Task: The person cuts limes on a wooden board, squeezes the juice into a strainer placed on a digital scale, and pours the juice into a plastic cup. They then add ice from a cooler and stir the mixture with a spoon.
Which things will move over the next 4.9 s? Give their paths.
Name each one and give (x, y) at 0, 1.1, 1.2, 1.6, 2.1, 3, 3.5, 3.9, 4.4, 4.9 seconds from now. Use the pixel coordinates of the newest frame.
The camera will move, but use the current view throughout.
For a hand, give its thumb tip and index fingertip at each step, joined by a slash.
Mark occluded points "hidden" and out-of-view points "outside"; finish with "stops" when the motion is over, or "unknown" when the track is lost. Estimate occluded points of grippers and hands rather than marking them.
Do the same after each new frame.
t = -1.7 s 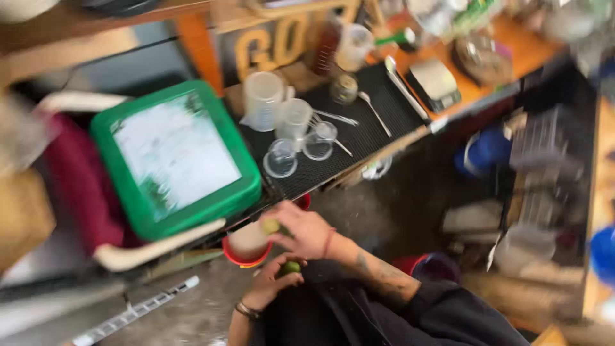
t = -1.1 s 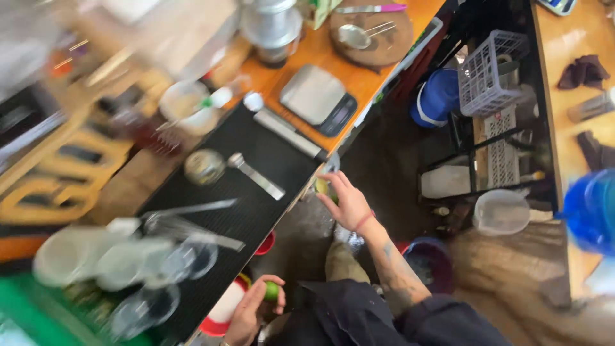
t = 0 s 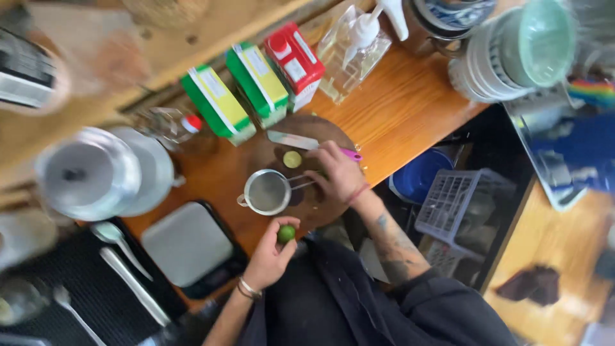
green lime: (286, 233) (320, 202) (322, 202) (324, 201) (324, 195) (329, 199) (329, 200) (329, 199) (323, 145) (323, 145)
green lime: hidden (316, 160) (316, 160) (316, 160) (316, 160) (316, 160) (316, 160) (316, 160) (317, 157) (342, 188)
knife with pink handle: (315, 146) (352, 136) (375, 147) (377, 197) (370, 193) (376, 199) (366, 198) (387, 196) (410, 183) (416, 180)
left hand: (295, 241)/(298, 223) (331, 209)/(310, 191) (334, 208)/(314, 191) (334, 204)/(316, 194) (323, 208)/(321, 185) (330, 209)/(324, 195) (330, 209)/(326, 196) (333, 209)/(324, 192) (325, 159)/(307, 137) (341, 196)/(338, 178)
right hand: (306, 172)/(307, 155) (360, 147)/(358, 144) (382, 159)/(376, 165) (383, 199)/(379, 191) (378, 192)/(374, 186) (372, 199)/(372, 195) (353, 201)/(352, 197) (380, 197)/(385, 196) (398, 195)/(396, 190) (390, 191)/(387, 186)

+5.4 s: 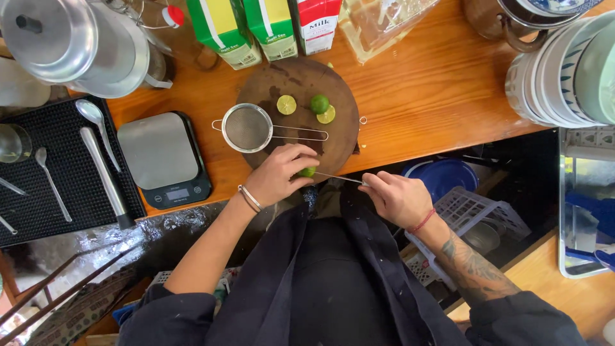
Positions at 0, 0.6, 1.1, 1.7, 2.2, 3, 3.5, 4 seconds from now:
green lime: (307, 170) (309, 169) (301, 158) (297, 173) stops
knife with pink handle: (344, 179) (330, 176) (379, 161) (327, 103) (294, 156) stops
left hand: (313, 179)/(319, 164) (307, 182)/(322, 150) (306, 168)/(308, 143) (245, 239)/(239, 232) outside outside outside unknown
right hand: (363, 186)/(366, 179) (342, 183)/(341, 181) (388, 176)/(394, 175) (347, 117)/(356, 112) (187, 234)/(184, 229) outside unknown

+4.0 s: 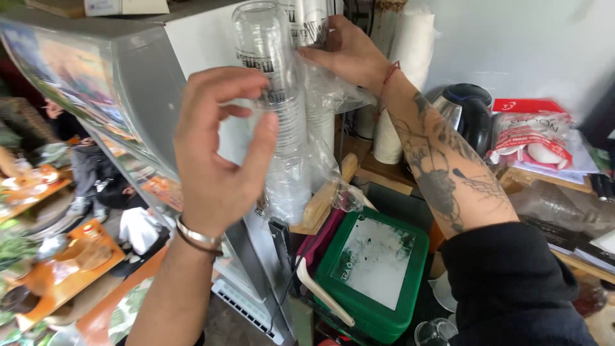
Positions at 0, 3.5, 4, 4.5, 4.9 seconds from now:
clear plastic cup: (309, 24) outside outside outside outside
right hand: (300, 52)/(313, 30) outside outside outside outside

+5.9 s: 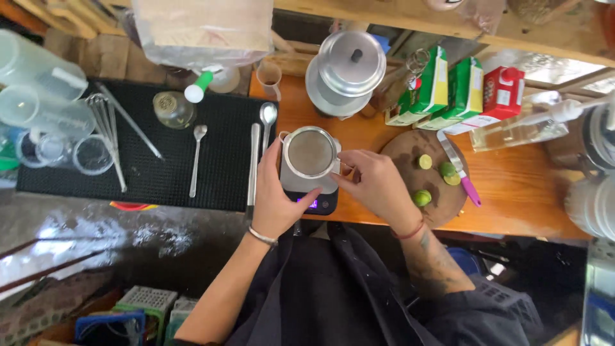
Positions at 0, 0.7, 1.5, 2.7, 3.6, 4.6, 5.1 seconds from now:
small metal strainer: (310, 153) (317, 162) (497, 226) hidden hidden hidden hidden
clear plastic cup: (309, 165) (302, 173) (427, 258) (549, 312) (558, 309) (558, 314) (547, 320)
left hand: (321, 188)/(279, 138) (324, 187)/(300, 141) (426, 293)/(449, 255) (567, 322)/(588, 326) outside outside outside
right hand: (334, 176)/(336, 157) (349, 213)/(361, 173) (454, 308)/(488, 266) (557, 312)/(576, 334) (564, 316)/(581, 331) (567, 318)/(583, 332) (553, 316)/(570, 333)

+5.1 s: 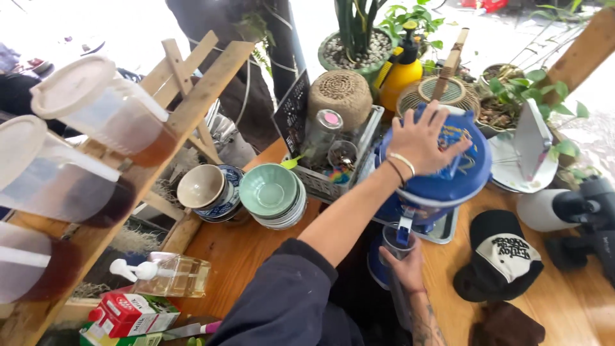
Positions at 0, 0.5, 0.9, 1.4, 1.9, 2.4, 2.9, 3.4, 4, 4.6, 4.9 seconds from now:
blue drink dispenser jug: (432, 165) (416, 177) (412, 172) (412, 173) (418, 179) (419, 179) (419, 180) (427, 173) (430, 174) (432, 170) (435, 170)
left hand: (468, 143)/(449, 109) (458, 159)/(444, 126) (447, 156)/(438, 122) (450, 163)/(432, 122) (454, 173)/(440, 135) (453, 167)/(439, 130) (452, 166)/(439, 132) (451, 160)/(443, 127) (455, 159)/(444, 124) (457, 154)/(445, 125) (455, 154)/(446, 125)
right hand: (382, 249)/(407, 231) (376, 253)/(398, 234) (385, 250)/(409, 228) (388, 252)/(411, 232) (381, 246)/(421, 232) (381, 242)/(399, 250) (381, 244)/(393, 249) stops

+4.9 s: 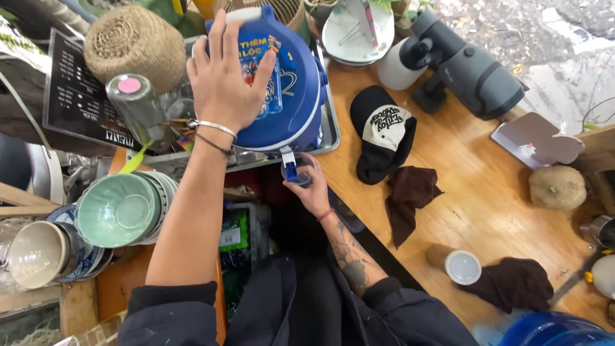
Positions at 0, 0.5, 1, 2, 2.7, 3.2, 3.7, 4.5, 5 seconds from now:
clear plastic cup: (298, 172) (296, 175) (300, 168) (300, 174) (298, 170) (293, 193) (288, 219) outside outside
blue drink dispenser jug: (269, 82) (275, 80) (297, 75) (295, 77) (277, 77) (308, 38) stops
left hand: (269, 54)/(242, 22) (272, 53)/(242, 21) (271, 56)/(241, 21) (281, 62)/(246, 26) (273, 48)/(242, 20) (280, 104)/(244, 76) outside outside outside
right hand: (285, 182)/(296, 176) (282, 187)/(293, 179) (286, 182)/(293, 178) (283, 186)/(292, 170) (282, 182)/(287, 181) (284, 174)/(289, 170) (278, 250)/(269, 241) outside outside

